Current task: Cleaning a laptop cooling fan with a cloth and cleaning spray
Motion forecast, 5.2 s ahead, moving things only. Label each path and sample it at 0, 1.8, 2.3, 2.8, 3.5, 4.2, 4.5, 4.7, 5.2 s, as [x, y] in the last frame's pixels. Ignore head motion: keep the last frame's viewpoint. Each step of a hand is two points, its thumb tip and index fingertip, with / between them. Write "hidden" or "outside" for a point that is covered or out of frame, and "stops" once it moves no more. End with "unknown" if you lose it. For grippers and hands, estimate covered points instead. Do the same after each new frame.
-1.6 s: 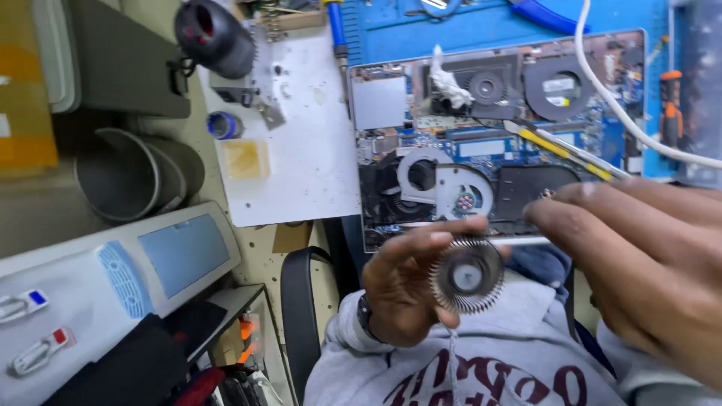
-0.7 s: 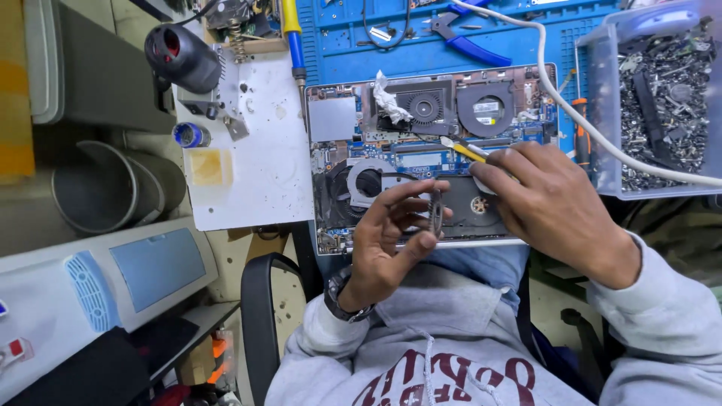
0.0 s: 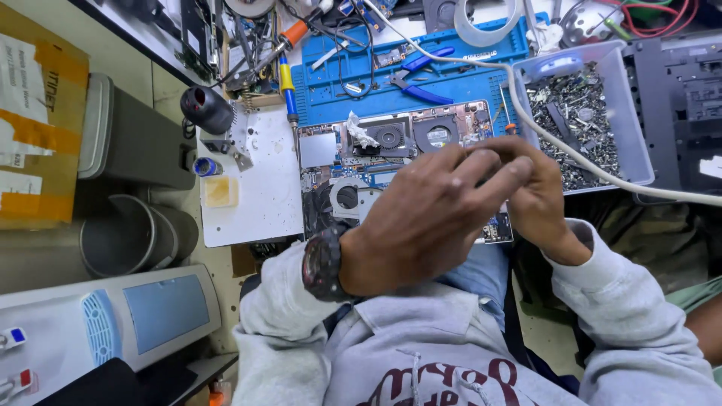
round black fan impeller: hidden [364, 192] [341, 163] [352, 169] [388, 184] [381, 192] [381, 193] [379, 194] [378, 200]
orange and blue spray can: hidden hidden hidden [606, 166] [434, 243] [416, 244] [416, 245] [415, 246] [430, 249]
left hand: [473, 205]/[524, 162] [367, 197]/[362, 163] [346, 170]/[334, 136] [353, 167]/[339, 144] [391, 186]/[374, 156] [382, 195]/[364, 158] [381, 198]/[363, 159] [381, 199]/[362, 161] [385, 206]/[375, 178]

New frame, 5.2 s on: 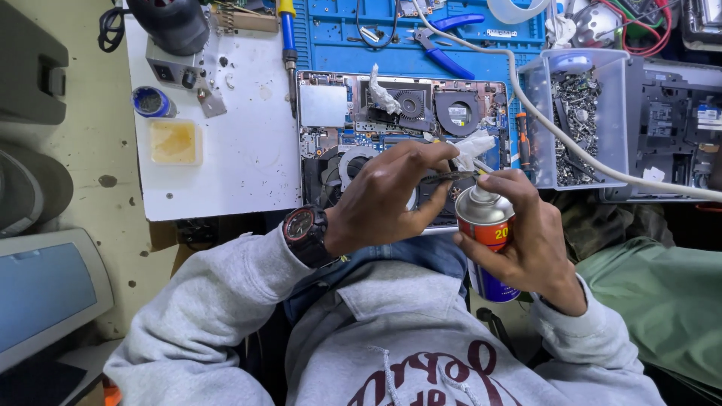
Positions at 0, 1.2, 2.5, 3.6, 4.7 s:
round black fan impeller: [450, 177] [439, 176] [456, 184] [461, 207] [452, 191]
orange and blue spray can: [489, 237] [476, 227] [494, 234] [517, 253] [501, 253]
left hand: [447, 184]/[464, 151] [441, 185]/[447, 135] [442, 179]/[459, 162] [449, 210]/[475, 186] [459, 206]/[474, 193]
right hand: [459, 235]/[484, 180] [448, 223]/[470, 175] [465, 239]/[485, 183] [504, 257]/[516, 195] [487, 263]/[502, 200]

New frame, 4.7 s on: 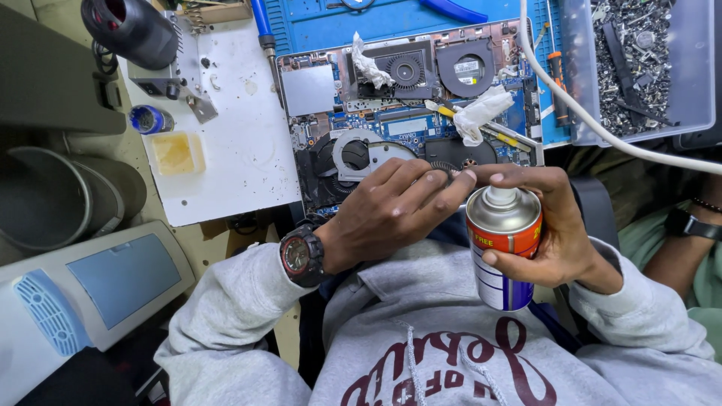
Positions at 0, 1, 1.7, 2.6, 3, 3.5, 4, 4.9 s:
round black fan impeller: [443, 177] [453, 195] [424, 170] [428, 183] [424, 187] stops
orange and blue spray can: [504, 245] [530, 248] [498, 231] [480, 230] [484, 227] [484, 229] [479, 229] [475, 231]
left hand: [452, 194]/[469, 178] [441, 188]/[465, 179] [427, 176]/[426, 136] [413, 174]/[435, 150] [419, 167]/[435, 154] [410, 166]/[435, 152] stops
right hand: [489, 256]/[504, 183] [540, 234]/[532, 157] [466, 237]/[492, 180] [457, 233]/[466, 179] [462, 231]/[467, 173] [459, 234]/[464, 177] [455, 233]/[460, 178] [451, 236]/[459, 178]

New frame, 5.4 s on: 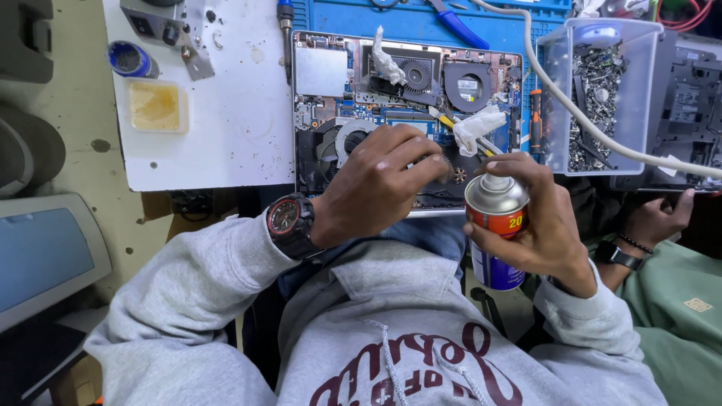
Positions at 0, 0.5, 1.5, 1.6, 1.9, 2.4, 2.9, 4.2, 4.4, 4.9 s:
orange and blue spray can: [498, 229] [493, 227] [471, 224] [473, 223] [478, 221] [479, 222] [475, 224] [482, 227] [481, 221] [483, 218]
left hand: [419, 162]/[443, 166] [424, 165]/[445, 166] [428, 161]/[448, 163] [427, 160]/[450, 163] [423, 160]/[450, 167] [428, 164]/[451, 170] [448, 177]/[451, 173] [446, 180]/[441, 185] [442, 182]/[439, 183] [438, 171]/[440, 176]
right hand: [467, 226]/[496, 167] [457, 250]/[487, 175] [443, 227]/[464, 178] [446, 226]/[467, 175] [449, 222]/[471, 169] [452, 224]/[467, 173] [453, 227]/[458, 178] [464, 230]/[460, 187] [462, 225]/[459, 182] [467, 221]/[464, 173]

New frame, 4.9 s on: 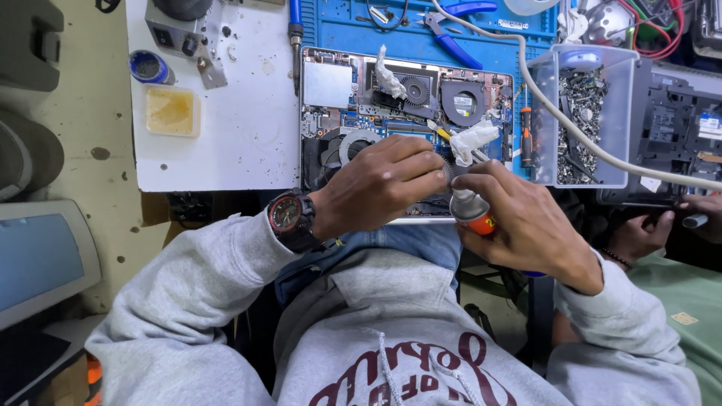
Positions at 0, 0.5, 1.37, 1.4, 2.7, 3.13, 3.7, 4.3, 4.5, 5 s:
round black fan impeller: [441, 173] [438, 162] [427, 165] [427, 165] [431, 162] [428, 166] [424, 162] [427, 163] stops
orange and blue spray can: [479, 222] [487, 220] [461, 213] [461, 213] [476, 213] [467, 214] [465, 212] [473, 202] [468, 212] [478, 209]
left hand: [437, 175]/[439, 180] [425, 170]/[441, 163] [434, 168]/[446, 161] [434, 169]/[446, 162] [429, 163]/[432, 160] [437, 167]/[446, 161] [439, 174]/[447, 164] [440, 179]/[449, 170] [439, 176]/[448, 171] [432, 166]/[431, 166]
right hand: [464, 225]/[461, 179] [455, 223]/[472, 172] [435, 219]/[452, 178] [434, 219]/[451, 178] [443, 211]/[459, 162] [442, 218]/[450, 172] [443, 218]/[453, 174] [451, 208]/[458, 160] [445, 219]/[456, 177] [454, 218]/[454, 164]

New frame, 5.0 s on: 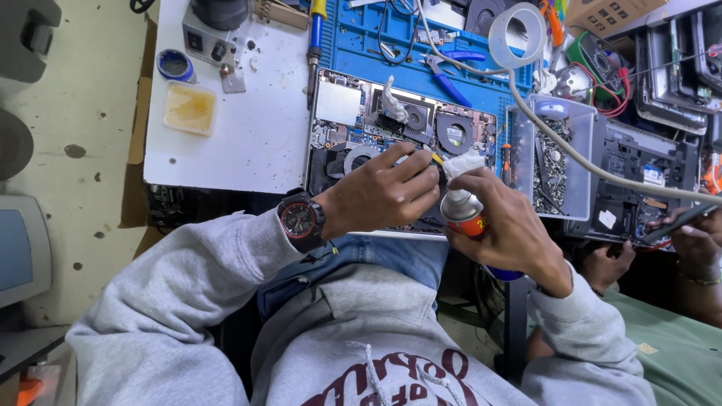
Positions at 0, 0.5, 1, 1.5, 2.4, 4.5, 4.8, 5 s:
round black fan impeller: [433, 180] [432, 181] [428, 183] [427, 177] [424, 166] [412, 143] [416, 146] [429, 158]
orange and blue spray can: [470, 227] [462, 227] [465, 222] [479, 214] [493, 206] hidden hidden hidden
left hand: [433, 184]/[433, 184] [443, 198]/[439, 199] [438, 188]/[439, 195] [435, 181]/[439, 184] [426, 170]/[433, 141] [418, 151]/[403, 113] [422, 155]/[405, 120] [438, 171]/[422, 136]
right hand: [448, 234]/[452, 185] [443, 237]/[437, 194] [445, 231]/[442, 187] [454, 224]/[458, 175] [465, 200]/[487, 147] unknown

